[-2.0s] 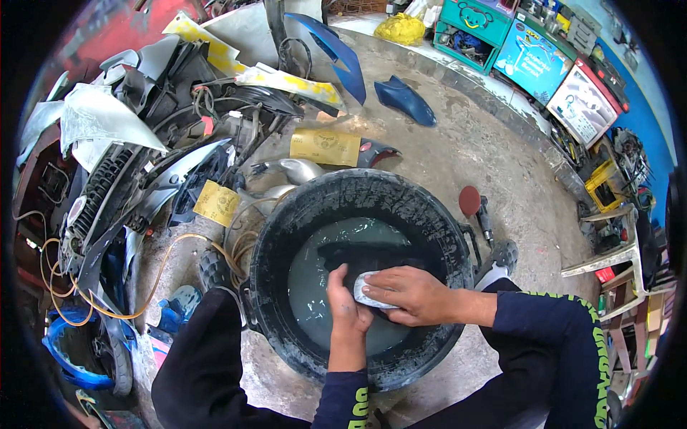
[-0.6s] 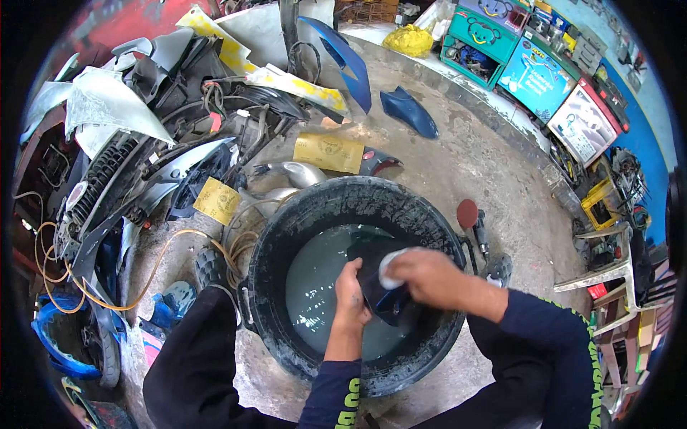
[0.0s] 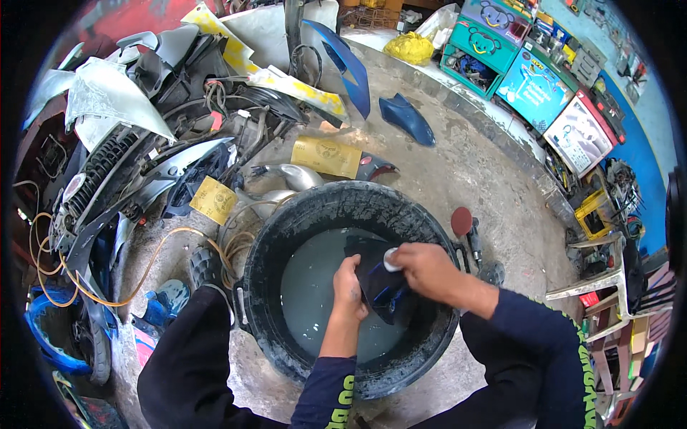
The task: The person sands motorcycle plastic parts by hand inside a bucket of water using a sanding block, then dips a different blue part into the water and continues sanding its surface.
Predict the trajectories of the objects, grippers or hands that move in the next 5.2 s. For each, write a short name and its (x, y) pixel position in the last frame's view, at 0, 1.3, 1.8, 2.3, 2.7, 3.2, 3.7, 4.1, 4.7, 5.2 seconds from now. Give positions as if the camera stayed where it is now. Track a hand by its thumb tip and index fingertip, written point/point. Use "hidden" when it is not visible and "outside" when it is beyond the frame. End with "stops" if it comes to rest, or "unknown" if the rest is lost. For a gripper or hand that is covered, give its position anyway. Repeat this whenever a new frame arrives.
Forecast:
black plastic motorcycle cover: (383, 283) (389, 261) (390, 258) (390, 253) (393, 259) (390, 251) (379, 253) (387, 251) (383, 281) (378, 278)
white and red sanding disc: (393, 260) (372, 280) (374, 277) (377, 267) (372, 279) (375, 267) (380, 268) (376, 272) (383, 257) (386, 254)
right hand: (404, 269)/(393, 264) (384, 294)/(362, 283) (380, 293)/(372, 285) (385, 283)/(373, 273) (377, 299)/(364, 289) (382, 287)/(369, 275) (389, 286)/(371, 275) (384, 292)/(370, 283) (397, 269)/(385, 262) (402, 259)/(387, 258)

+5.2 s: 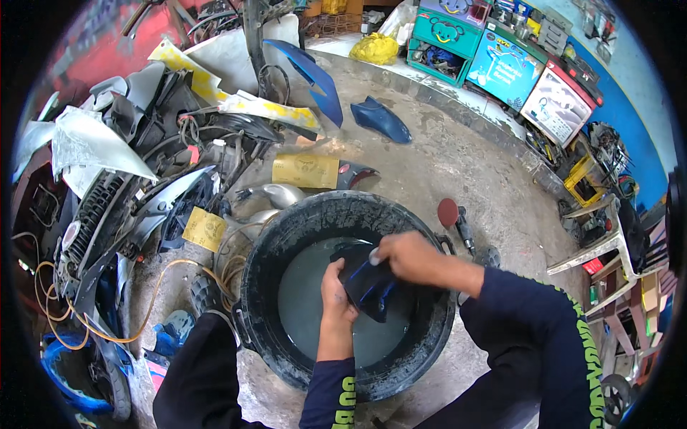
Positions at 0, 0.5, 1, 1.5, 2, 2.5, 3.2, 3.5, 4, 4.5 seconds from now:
black plastic motorcycle cover: (371, 281) (376, 281) (378, 305) (359, 319) (362, 309) (349, 297) (358, 264) (361, 266) (356, 264) (389, 289)
white and red sanding disc: (376, 256) (380, 256) (400, 273) (364, 294) (376, 286) (372, 318) (381, 280) (383, 280) (380, 273) (371, 332)
dark blue triangular plastic panel: hidden hidden hidden hidden hidden (302, 282) (291, 259) (266, 247) (281, 239) (349, 255)
left hand: (340, 258)/(356, 255) (337, 265)/(354, 260) (334, 297)/(339, 299) (285, 312)/(284, 314) (308, 297)/(319, 302) (317, 304)/(305, 299) (293, 268)/(287, 276) (261, 254)/(262, 271) (249, 260)/(262, 245) (340, 266)/(334, 258)
right hand: (391, 259)/(377, 260) (396, 263)/(380, 262) (409, 278)/(398, 275) (376, 300)/(371, 296) (391, 299)/(379, 293) (364, 311)/(362, 313) (380, 278)/(382, 271) (384, 278)/(387, 270) (385, 274)/(382, 267) (386, 345)/(379, 337)

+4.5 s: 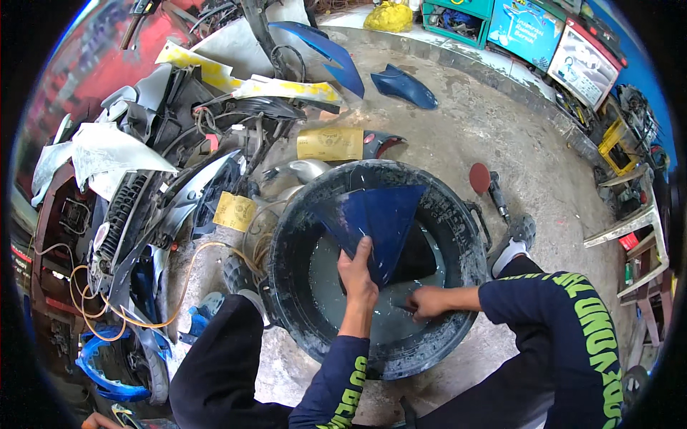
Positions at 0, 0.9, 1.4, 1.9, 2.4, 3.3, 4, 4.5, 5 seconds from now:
white and red sanding disc: (404, 305) (397, 231) (407, 199) (395, 214) (375, 229) (392, 172) (378, 193) (381, 187) (381, 186)
dark blue triangular plastic panel: (376, 225) (381, 235) (381, 222) (382, 215) (384, 205) (379, 221) (371, 220) (376, 220) (380, 221)
left hand: (366, 237)/(361, 229) (367, 240)/(366, 231) (375, 231)/(376, 220) (410, 249)/(391, 231) (403, 250)/(388, 221) (423, 248)/(394, 223) (413, 236)/(388, 226) (416, 242)/(394, 222) (420, 243)/(394, 224)
right hand: (417, 319)/(411, 310) (414, 242)/(400, 232) (416, 218)/(396, 200) (399, 244)/(387, 215) (382, 263)/(368, 232) (395, 214)/(385, 177) (390, 230)/(377, 202) (394, 224)/(381, 190) (392, 219)/(381, 189)

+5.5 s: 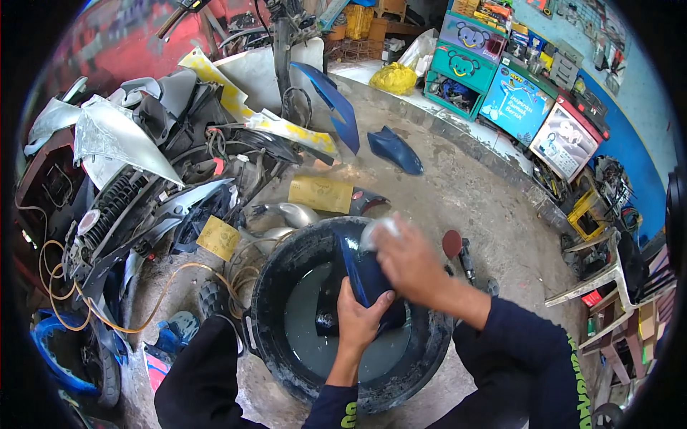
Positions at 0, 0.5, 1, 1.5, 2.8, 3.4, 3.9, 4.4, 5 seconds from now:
white and red sanding disc: (379, 234) (392, 240) (385, 260) (388, 271) (401, 266) (405, 262) (393, 274) (402, 265) (402, 263)
dark blue triangular plastic panel: (364, 266) (373, 278) (370, 287) (375, 299) (376, 295) (380, 297) (374, 305) (377, 296) (374, 294)
left hand: (393, 291)/(371, 279) (380, 288)/(369, 273) (366, 284)/(370, 289) (363, 281)/(357, 284) (363, 282)/(359, 276) (365, 286)/(369, 276) (355, 281)/(356, 281) (359, 281)/(365, 277) (359, 282)/(357, 273)
right hand: (381, 262)/(375, 241) (406, 255)/(396, 240) (389, 283)/(384, 253) (390, 288)/(381, 263) (392, 283)/(392, 267) (397, 278)/(397, 262) (386, 292)/(387, 272) (394, 282)/(395, 267) (392, 282)/(392, 267)

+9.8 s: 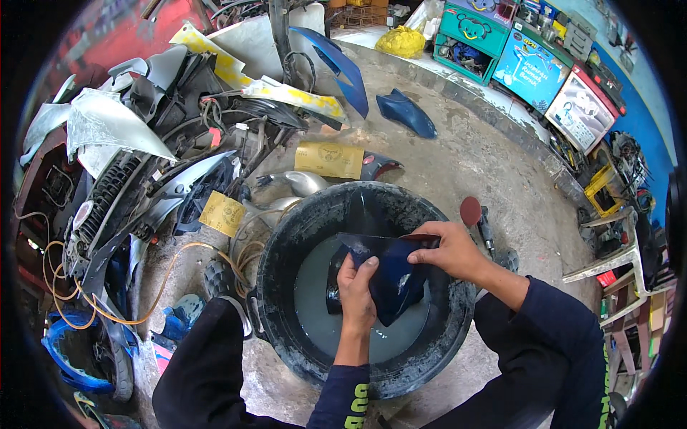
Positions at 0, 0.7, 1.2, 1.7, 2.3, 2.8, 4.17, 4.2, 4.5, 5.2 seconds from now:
white and red sanding disc: (420, 238) (419, 240) (420, 239) (419, 238) (419, 242) (419, 240) (414, 248) (414, 248) (416, 248) (408, 258)
dark blue triangular plastic panel: (390, 271) (391, 272) (392, 273) (391, 272) (391, 274) (390, 273) (385, 277) (385, 277) (389, 278) (391, 289)
left hand: (371, 256)/(375, 248) (368, 254)/(373, 249) (370, 253)/(376, 248) (369, 252)/(377, 250) (371, 254)/(373, 248) (369, 255)/(373, 247) (361, 253)/(366, 252) (360, 253)/(365, 251) (362, 253)/(373, 253) (356, 266)/(371, 262)
right hand: (412, 261)/(410, 241) (411, 260)/(409, 242) (412, 261)/(410, 241) (411, 259)/(409, 239) (411, 263)/(408, 243) (411, 261)/(410, 243) (408, 267)/(406, 248) (407, 267)/(406, 248) (409, 266)/(409, 249) (407, 275)/(406, 258)

